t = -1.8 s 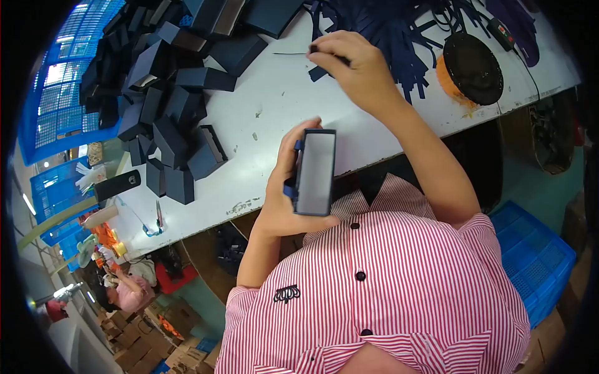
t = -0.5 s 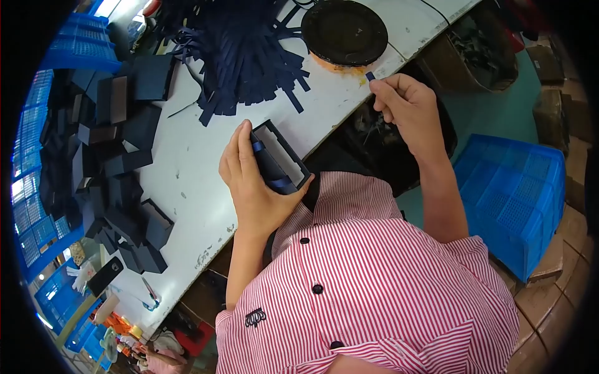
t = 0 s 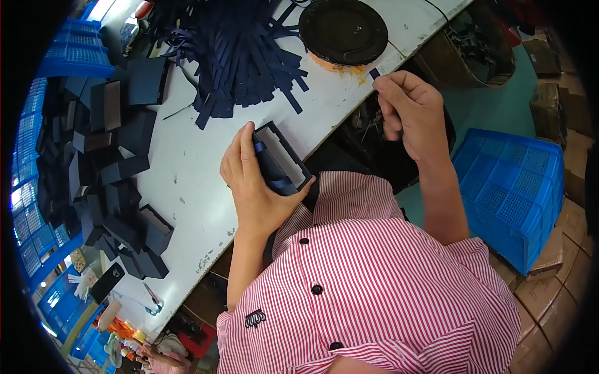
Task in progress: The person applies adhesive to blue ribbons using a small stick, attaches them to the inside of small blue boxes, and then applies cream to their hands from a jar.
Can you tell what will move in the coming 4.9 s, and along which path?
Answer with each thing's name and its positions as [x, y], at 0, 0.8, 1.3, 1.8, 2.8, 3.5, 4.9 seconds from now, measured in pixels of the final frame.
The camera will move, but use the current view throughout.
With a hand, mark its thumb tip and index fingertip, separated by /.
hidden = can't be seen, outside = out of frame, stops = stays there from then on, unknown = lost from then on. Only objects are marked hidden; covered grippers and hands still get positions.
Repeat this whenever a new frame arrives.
navy ribbon strip: [376, 75] [375, 59] [374, 61] [373, 60] [370, 57] [370, 59] [346, 58]
right hand: [381, 82]/[374, 89] [379, 62]/[381, 77] [383, 59]/[377, 70] [384, 59]/[380, 68] [376, 60]/[378, 74] [375, 60]/[376, 73] [352, 61]/[353, 77]

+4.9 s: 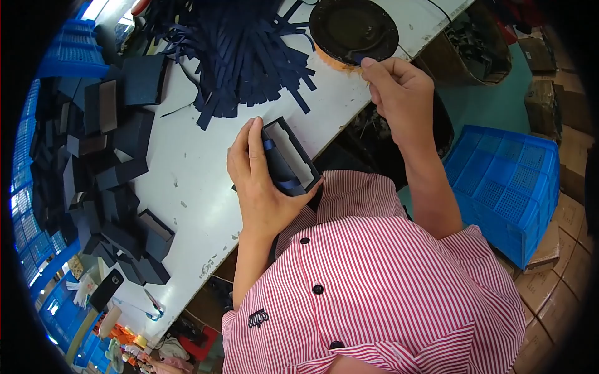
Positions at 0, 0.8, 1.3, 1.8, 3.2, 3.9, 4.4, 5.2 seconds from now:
small navy box with ribbon handle: [288, 158] [276, 175] [281, 186] [279, 182] [294, 183] [283, 179] [269, 183] [270, 163]
navy ribbon strip: [358, 58] [309, 137] [349, 139] [338, 132] [325, 136] [302, 142] [290, 144] [347, 104]
left hand: [314, 179]/[259, 118] [309, 183]/[234, 137] [307, 189]/[239, 149] [294, 189]/[255, 145] [301, 193]/[278, 144] [306, 197]/[257, 137] [297, 204]/[238, 142] [295, 188]/[247, 123]
right hand: [365, 62]/[365, 78] [322, 144]/[321, 137] [296, 156]/[300, 142] [290, 147]/[296, 136] [289, 150]/[302, 144] [296, 139]/[298, 144] [316, 164]/[302, 157] [390, 109]/[379, 106]

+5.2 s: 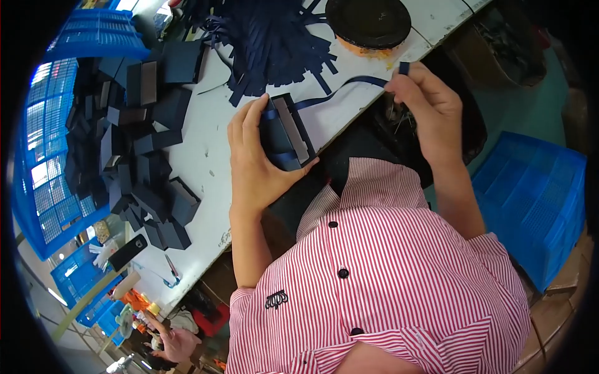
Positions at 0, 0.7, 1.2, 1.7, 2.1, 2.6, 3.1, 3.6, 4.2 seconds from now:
small navy box with ribbon handle: [286, 133] [311, 118] [314, 117] [310, 114] [309, 112] [277, 109] [261, 131] [264, 147] [289, 153]
navy ribbon strip: [356, 80] [352, 90] [350, 91] [349, 90] [348, 85] [319, 85] [315, 100] [316, 109] [326, 110]
left hand: [310, 160]/[265, 95] [328, 149]/[297, 78] [330, 149]/[299, 78] [326, 149]/[294, 76] [325, 144]/[293, 72] [302, 136]/[251, 68] [288, 144]/[230, 87] [290, 156]/[225, 100] [306, 159]/[265, 107]
right hand: [397, 85]/[387, 82] [370, 58]/[362, 68] [365, 48]/[356, 61] [365, 54]/[357, 67] [363, 50]/[356, 63] [341, 98]/[338, 103] [311, 146]/[312, 142] [307, 163]/[312, 157] [309, 159]/[315, 155]

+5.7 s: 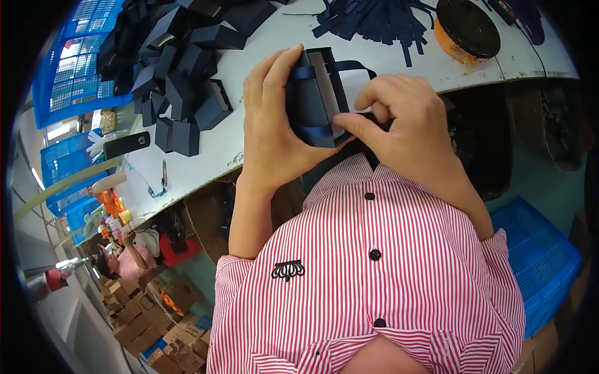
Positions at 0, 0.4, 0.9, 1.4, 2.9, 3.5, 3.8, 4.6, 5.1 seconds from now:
small navy box with ribbon handle: [316, 98] [290, 121] [217, 225] hidden hidden hidden hidden hidden hidden
navy ribbon strip: [368, 70] [341, 94] hidden hidden hidden hidden hidden hidden hidden
navy ribbon strip: hidden hidden hidden hidden hidden hidden hidden [327, 1] [343, 22]
left hand: [342, 130]/[296, 46] [326, 153]/[266, 78] [234, 228]/[202, 229] [231, 175]/[203, 166] [350, 13]/outside [352, 11]/outside [341, 6]/outside outside/[323, 1] [335, 27]/[331, 19]
right hand: [345, 114]/[372, 115] [412, 85]/[405, 100] [371, 86]/[377, 109] [367, 99]/[365, 112] [483, 131]/[480, 141] [499, 132]/[494, 132] [506, 135]/[504, 134] [465, 129]/[466, 147] [348, 23]/[348, 21]

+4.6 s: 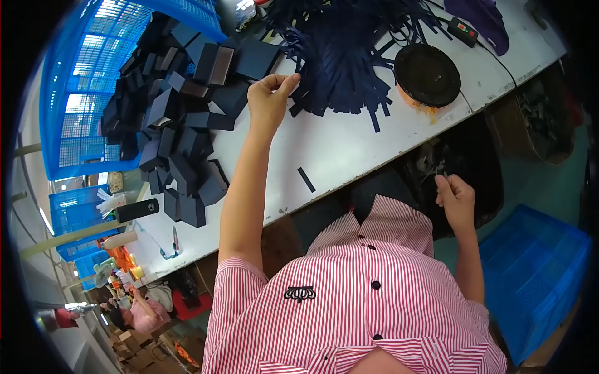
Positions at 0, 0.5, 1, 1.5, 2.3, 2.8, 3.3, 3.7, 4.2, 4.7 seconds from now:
small plain navy box: [214, 65] [214, 65] [214, 65] [217, 64] [303, 149] [307, 145] [320, 144] [349, 146] [366, 144] [377, 155]
navy ribbon strip: [296, 82] [309, 108] [421, 119] [461, 142] [457, 100] [451, 98] [456, 100] [451, 104] [453, 107] [416, 141]
left hand: [297, 80]/[293, 82] [303, 114]/[299, 107] [268, 119]/[270, 106] [218, 83]/[208, 67] [303, 142]/[293, 106] [317, 169]/[302, 111] [336, 168]/[307, 101] [364, 178]/[334, 101] [383, 180]/[352, 97] [379, 185]/[373, 110]
right hand: [438, 177]/[440, 194] [312, 112]/[314, 105] [423, 131]/[402, 131] [465, 152]/[461, 151] [463, 104]/[460, 111] [456, 100]/[454, 107] [462, 103]/[459, 111] [458, 107]/[456, 116] [459, 110]/[457, 117] [425, 145]/[422, 142]

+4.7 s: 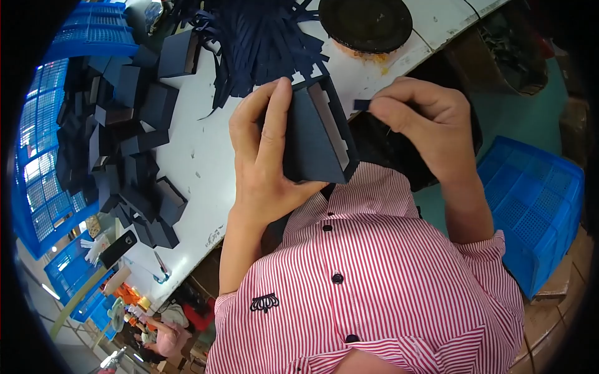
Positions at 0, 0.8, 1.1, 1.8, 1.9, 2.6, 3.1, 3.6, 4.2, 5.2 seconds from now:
small plain navy box: [316, 132] [321, 141] [323, 142] [323, 142] [324, 143] [308, 150] [237, 157] [186, 181] [166, 193] [166, 193]
navy ribbon strip: [362, 105] [389, 106] [374, 108] [376, 108] [371, 110] [339, 113] [282, 107] hidden hidden hidden
white cream jar with red lid: outside outside outside outside outside outside outside outside outside [147, 166]
left hand: [329, 167]/[289, 80] [336, 171]/[296, 90] [326, 172]/[315, 101] [330, 175]/[309, 94] [329, 174]/[315, 98] [317, 183]/[288, 102] [260, 183]/[205, 125] [209, 195]/[159, 172] [160, 181]/[142, 177] [117, 229]/[114, 180]
right hand: [376, 108]/[372, 104] [345, 107]/[350, 105] [337, 110]/[347, 101] [342, 114]/[347, 106] [341, 114]/[348, 106] [348, 111]/[340, 102] [325, 108]/[324, 111] [200, 115]/[204, 98] [153, 22]/[148, 14] [116, 225]/[99, 191]

